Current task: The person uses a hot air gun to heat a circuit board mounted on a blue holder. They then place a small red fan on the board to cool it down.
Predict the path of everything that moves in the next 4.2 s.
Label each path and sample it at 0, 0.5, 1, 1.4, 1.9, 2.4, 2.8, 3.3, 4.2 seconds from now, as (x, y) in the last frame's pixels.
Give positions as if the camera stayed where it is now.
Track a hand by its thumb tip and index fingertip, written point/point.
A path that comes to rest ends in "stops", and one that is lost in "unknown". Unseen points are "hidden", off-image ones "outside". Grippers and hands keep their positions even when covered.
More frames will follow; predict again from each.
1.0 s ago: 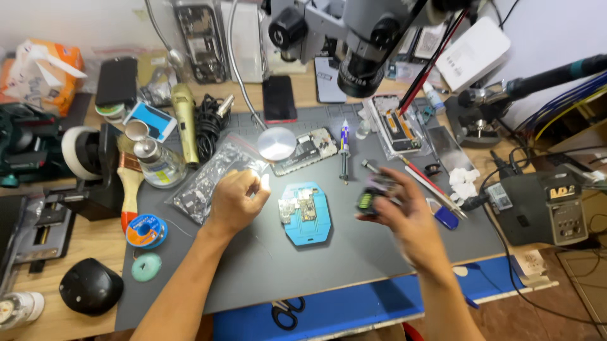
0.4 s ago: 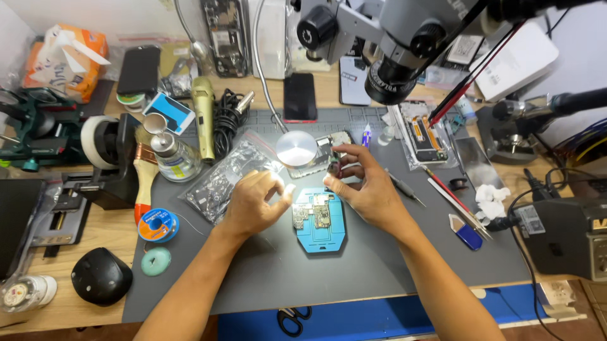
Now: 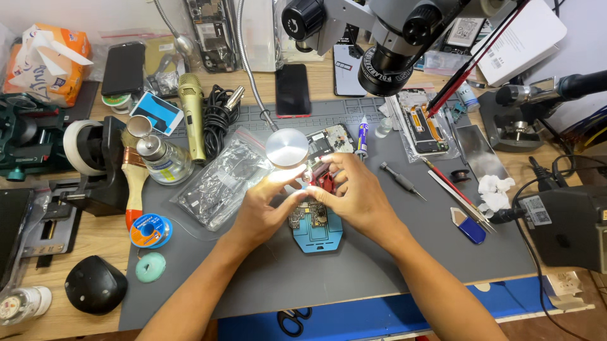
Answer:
small red fan with pink battery: (322, 180) (320, 187) (320, 194) stops
left hand: (305, 196)/(304, 170) (298, 186)/(294, 174) (299, 185)/(301, 178) (300, 188)/(299, 180) (297, 190)/(298, 183) (297, 190)/(298, 181) (300, 192)/(301, 176) (288, 184)/(288, 177) (292, 187)/(295, 178)
right hand: (310, 190)/(324, 160) (325, 206)/(322, 174) (324, 211)/(322, 184) (322, 213)/(321, 186) (322, 212)/(321, 188) (325, 201)/(327, 182) (335, 179)/(333, 172) (332, 177)/(330, 168) (345, 163)/(336, 163)

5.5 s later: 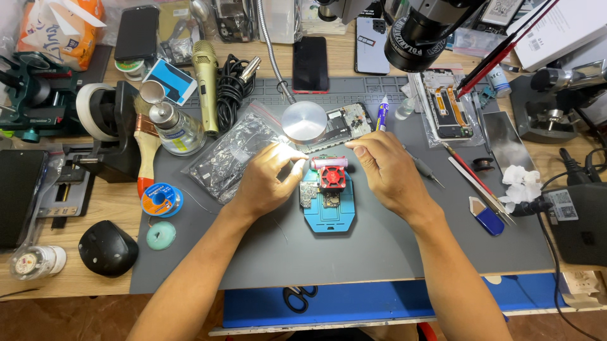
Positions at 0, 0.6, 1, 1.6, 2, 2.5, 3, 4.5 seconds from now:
left hand: (303, 160)/(305, 159) (292, 150)/(290, 151) (293, 153)/(291, 154) (294, 153)/(291, 153) (297, 153)/(296, 153) (295, 151)/(285, 155) (289, 158)/(276, 173) (289, 160)/(270, 176)
right hand: (360, 146)/(348, 147) (360, 144)/(350, 147) (360, 144)/(349, 147) (357, 145)/(348, 147) (362, 143)/(350, 145) (363, 141)/(374, 163) (380, 139)/(396, 168) (378, 139)/(386, 172)

